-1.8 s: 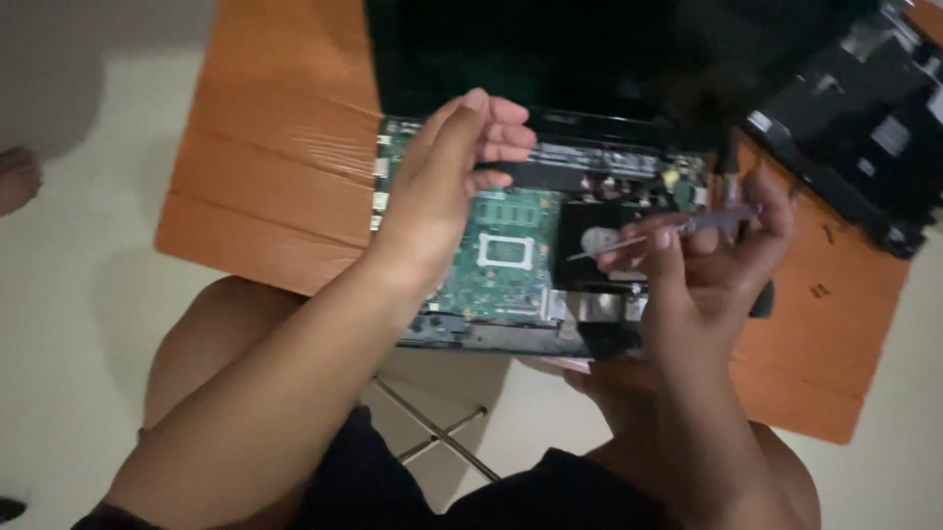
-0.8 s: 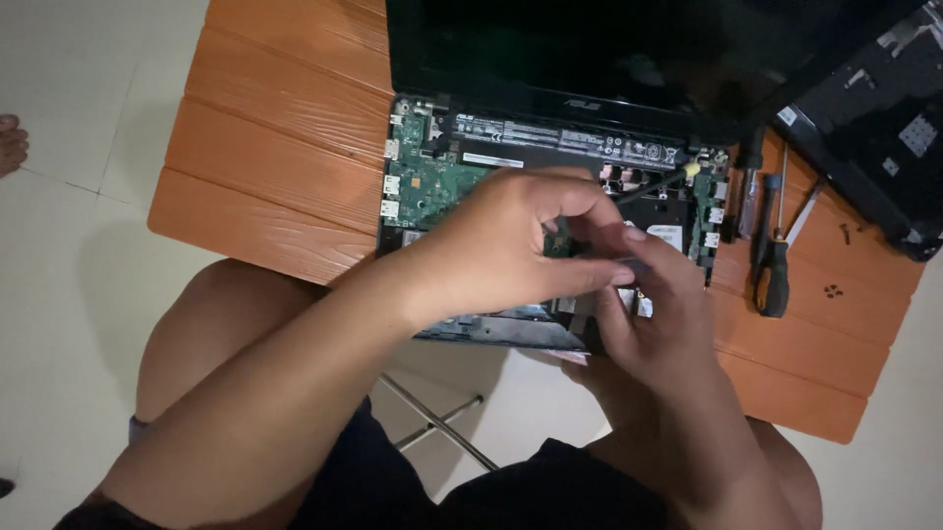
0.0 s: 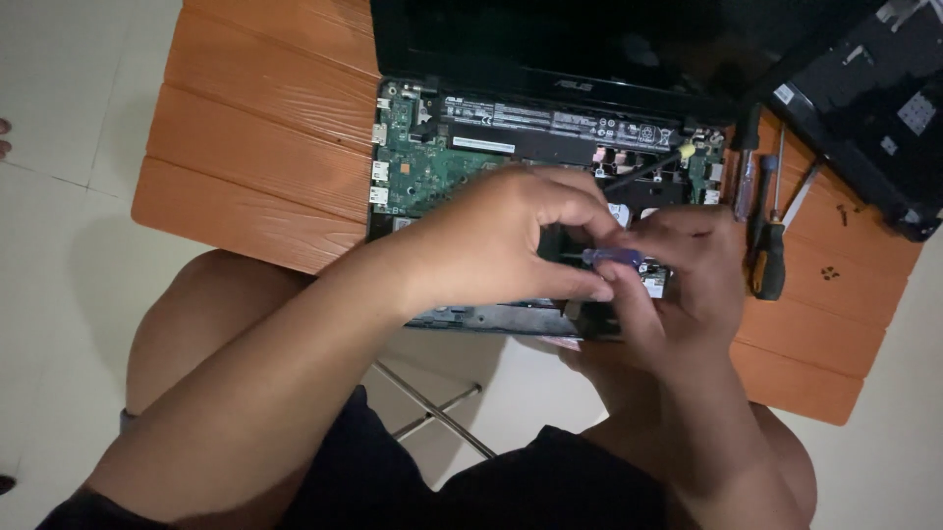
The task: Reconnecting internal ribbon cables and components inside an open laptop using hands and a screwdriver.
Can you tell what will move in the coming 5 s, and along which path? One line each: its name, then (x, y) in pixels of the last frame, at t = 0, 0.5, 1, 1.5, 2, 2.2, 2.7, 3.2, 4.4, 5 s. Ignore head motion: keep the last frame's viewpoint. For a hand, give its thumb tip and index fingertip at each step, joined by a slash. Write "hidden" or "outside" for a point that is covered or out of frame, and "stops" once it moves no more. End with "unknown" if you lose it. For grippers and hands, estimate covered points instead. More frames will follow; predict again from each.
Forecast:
small screwdriver with clear purple handle: (592, 258) (597, 258) (592, 238) (579, 232) (581, 232) (587, 237) (599, 261) hidden (714, 307) (716, 294)
left hand: (606, 290)/(616, 257) (598, 274)/(611, 262) (591, 254)/(603, 241) (587, 251)/(602, 231) (593, 251)/(600, 233) (597, 253)/(618, 235) (591, 276)/(612, 252) (526, 185)/(532, 182) (539, 220)/(520, 216) (529, 226)/(515, 214)
right hand: (608, 258)/(620, 235) (617, 268)/(617, 217) (717, 242)/(729, 193) (746, 174)/(757, 139) (780, 269)/(786, 238) (746, 284)/(749, 256) (602, 271)/(619, 248) outside (741, 300)/(735, 312) (875, 289)/(858, 294)

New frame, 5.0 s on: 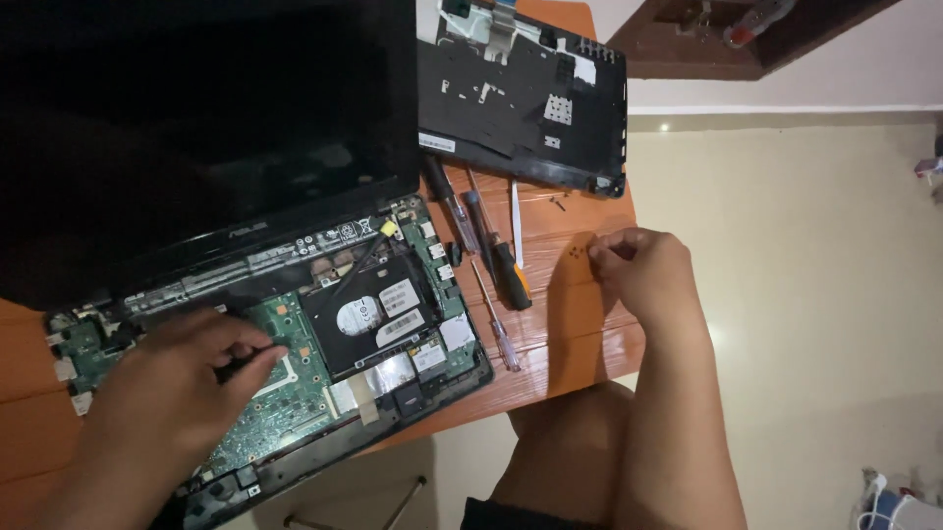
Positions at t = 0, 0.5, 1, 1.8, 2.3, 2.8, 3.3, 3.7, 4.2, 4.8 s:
black hard drive cover flap with white labels: (368, 312) (368, 312) (368, 312) (368, 312) (368, 312) (367, 308) (359, 303) (354, 299) stops
left hand: (275, 360)/(266, 351) (278, 359)/(269, 353) (278, 347)/(270, 351) (20, 273)/(76, 241) (336, 373)/(319, 331) (332, 368)/(367, 330) (330, 352)/(352, 320) (326, 349)/(348, 316) stops
right hand: (601, 250)/(595, 260) (593, 249)/(586, 254) (587, 249)/(601, 269) (418, 326)/(422, 327) (595, 185)/(585, 186) (548, 188)/(543, 200) (526, 194)/(519, 209) (527, 196)/(529, 207) (528, 192)/(525, 206) (521, 197)/(520, 208)

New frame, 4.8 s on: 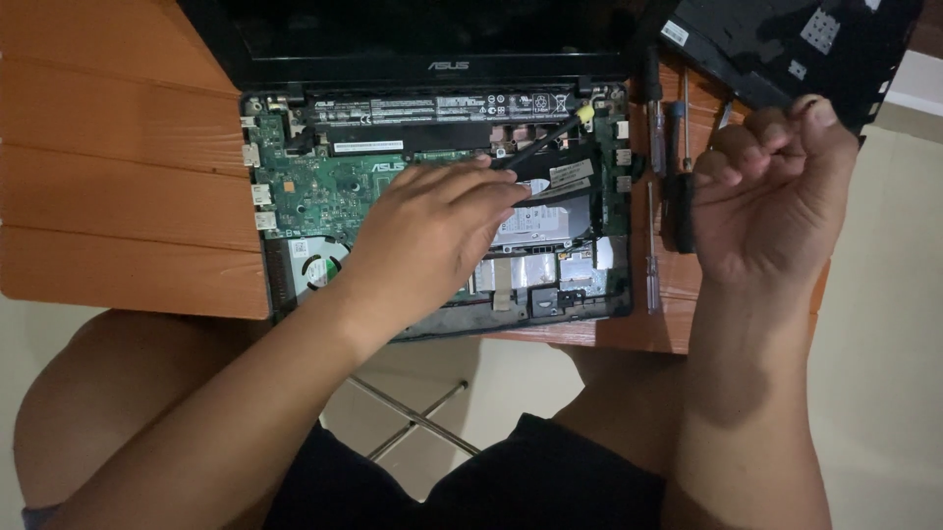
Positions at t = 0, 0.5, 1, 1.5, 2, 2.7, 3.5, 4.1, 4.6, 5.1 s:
black tweezers with yellow end: (544, 140) (544, 140) (544, 140) (544, 140) (544, 140) (544, 140) (541, 135) (768, 113) (834, 107) (819, 117)
black hard drive cover flap with white labels: (539, 178) (538, 178) (537, 177) (538, 176) (536, 196) (543, 199) stops
left hand: (496, 220)/(526, 194) (496, 218)/(528, 195) (500, 218)/(525, 194) (495, 219)/(524, 191) (514, 250)/(533, 224) (517, 251)/(531, 209) (447, 174)/(454, 165) (483, 224)/(491, 188) (589, 214)/(601, 200) (589, 138)/(597, 136)
right hand: (813, 109)/(801, 124) (807, 110)/(793, 133) (809, 109)/(792, 130) (871, 117)/(873, 119) (788, 211)/(795, 246) (767, 162)/(765, 165) (546, 188)/(519, 157) (808, 100)/(815, 89) (884, 97)/(889, 72) (878, 100)/(873, 78)

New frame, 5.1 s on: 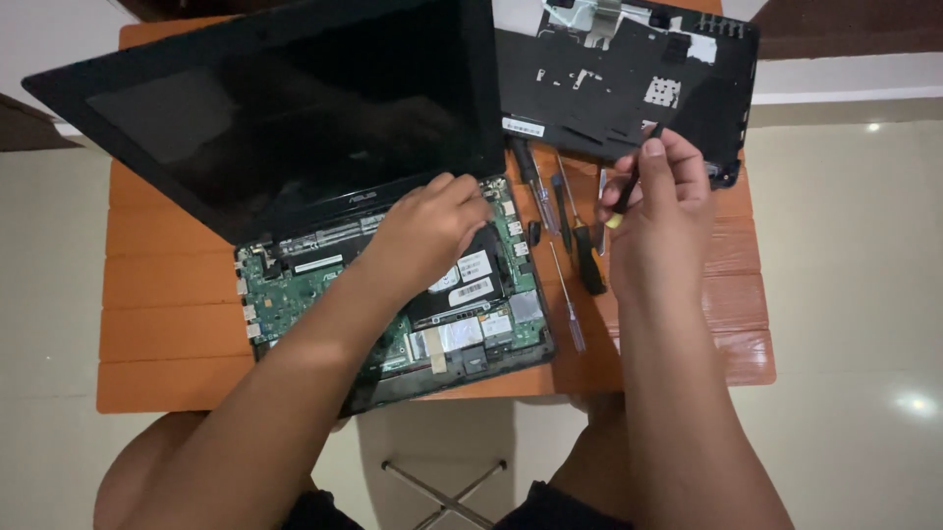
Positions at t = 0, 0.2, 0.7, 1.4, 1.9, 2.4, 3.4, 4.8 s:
black tweezers with yellow end: (639, 166) (633, 167) (638, 160) (638, 167) (637, 166) (637, 165) (636, 164) (515, 251)
left hand: (479, 221)/(483, 218) (480, 222)/(484, 217) (509, 267)/(503, 234) (527, 296)/(506, 224) (526, 273)/(490, 222) (517, 267)/(489, 220) (478, 238)/(484, 223) (471, 235)/(481, 225)
right hand: (650, 150)/(647, 134) (645, 149)/(642, 132) (647, 147)/(643, 132) (652, 146)/(650, 140) (647, 147)/(648, 141) (648, 148)/(650, 140) (650, 147)/(649, 141) (505, 267)/(509, 261)

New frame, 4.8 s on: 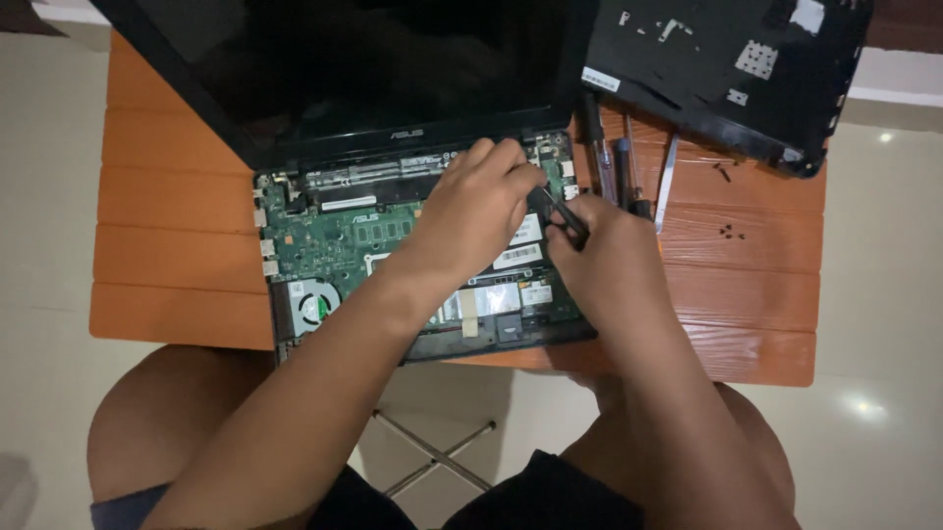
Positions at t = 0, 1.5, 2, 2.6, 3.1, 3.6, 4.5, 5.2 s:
black tweezers with yellow end: (567, 216) (638, 215) (684, 177) (572, 221) (557, 220) (554, 235) (554, 251) (646, 215)
left hand: (524, 193)/(536, 182) (542, 200)/(538, 184) (534, 211)/(533, 192) (521, 186)/(539, 186) (515, 186)/(531, 185) (529, 186)/(531, 187) (537, 188)/(536, 185) (520, 210)/(541, 190)
right hand: (556, 233)/(559, 226) (614, 230)/(611, 211) (662, 187)/(647, 175) (556, 225)/(564, 206) (556, 235)/(557, 210) (556, 247)/(553, 224) (557, 272)/(547, 244) (637, 223)/(620, 207)

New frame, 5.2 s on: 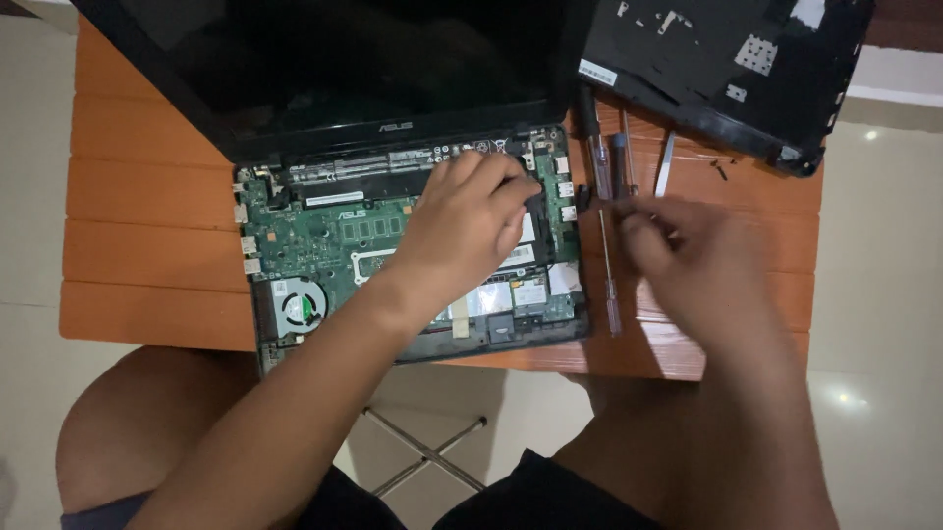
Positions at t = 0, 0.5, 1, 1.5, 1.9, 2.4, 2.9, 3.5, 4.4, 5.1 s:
black tweezers with yellow end: (642, 215) (682, 187) (677, 187) (618, 236) (576, 243) (571, 226) (573, 229) (572, 232) (570, 213) (598, 183)
left hand: (513, 209)/(535, 188) (521, 247)/(559, 246) (526, 267)/(541, 257) (540, 265)/(544, 252) (522, 274)/(520, 269) (517, 286)/(516, 288) (516, 285)/(518, 284) (517, 287)/(524, 279) (523, 280)/(523, 275) (531, 282)/(530, 271)
right hand: (634, 223)/(616, 206) (664, 179)/(645, 170) (665, 182)/(648, 172) (596, 242)/(593, 239) (568, 253)/(568, 257) (557, 243)/(557, 239) (564, 250)/(565, 243) (564, 250)/(561, 246) (554, 218)/(554, 203) (580, 182)/(575, 175)

